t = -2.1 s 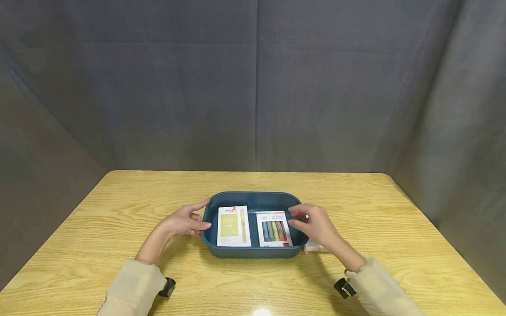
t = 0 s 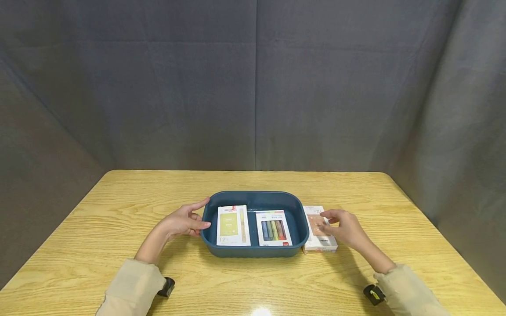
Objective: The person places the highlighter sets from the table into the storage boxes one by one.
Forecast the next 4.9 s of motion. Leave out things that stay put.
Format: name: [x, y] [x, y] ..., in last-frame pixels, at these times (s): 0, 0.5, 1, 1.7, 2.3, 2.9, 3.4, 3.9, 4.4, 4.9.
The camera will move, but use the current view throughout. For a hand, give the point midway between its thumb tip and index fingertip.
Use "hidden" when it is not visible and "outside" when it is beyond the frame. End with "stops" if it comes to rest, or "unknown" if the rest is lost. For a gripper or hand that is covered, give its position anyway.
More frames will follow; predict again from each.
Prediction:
right hand: [318, 217] [319, 219] [319, 221] [317, 222] [317, 220] [320, 217] [325, 211] [321, 210] [324, 210] [327, 211]

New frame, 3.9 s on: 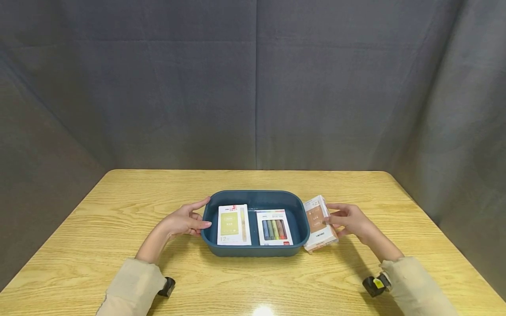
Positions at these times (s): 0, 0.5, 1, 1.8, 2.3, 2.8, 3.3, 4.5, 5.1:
white highlighter box with orange label: [319, 223] [319, 224] [321, 225] [326, 218] [329, 215] [330, 210] [326, 207] [305, 208] [294, 211]
right hand: [322, 209] [324, 210] [328, 210] [336, 205] [339, 202] [340, 200] [337, 199] [317, 199] [307, 201]

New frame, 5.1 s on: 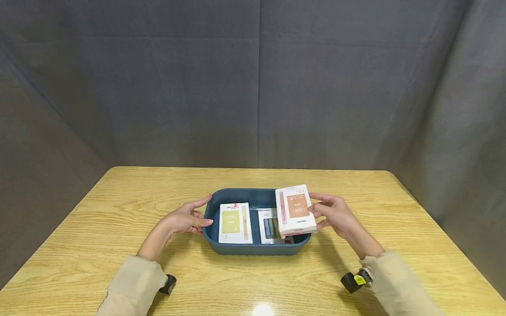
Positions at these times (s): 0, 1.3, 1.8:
white highlighter box with orange label: [296, 210] [283, 216] [282, 218]
right hand: [309, 200] [292, 205] [291, 207]

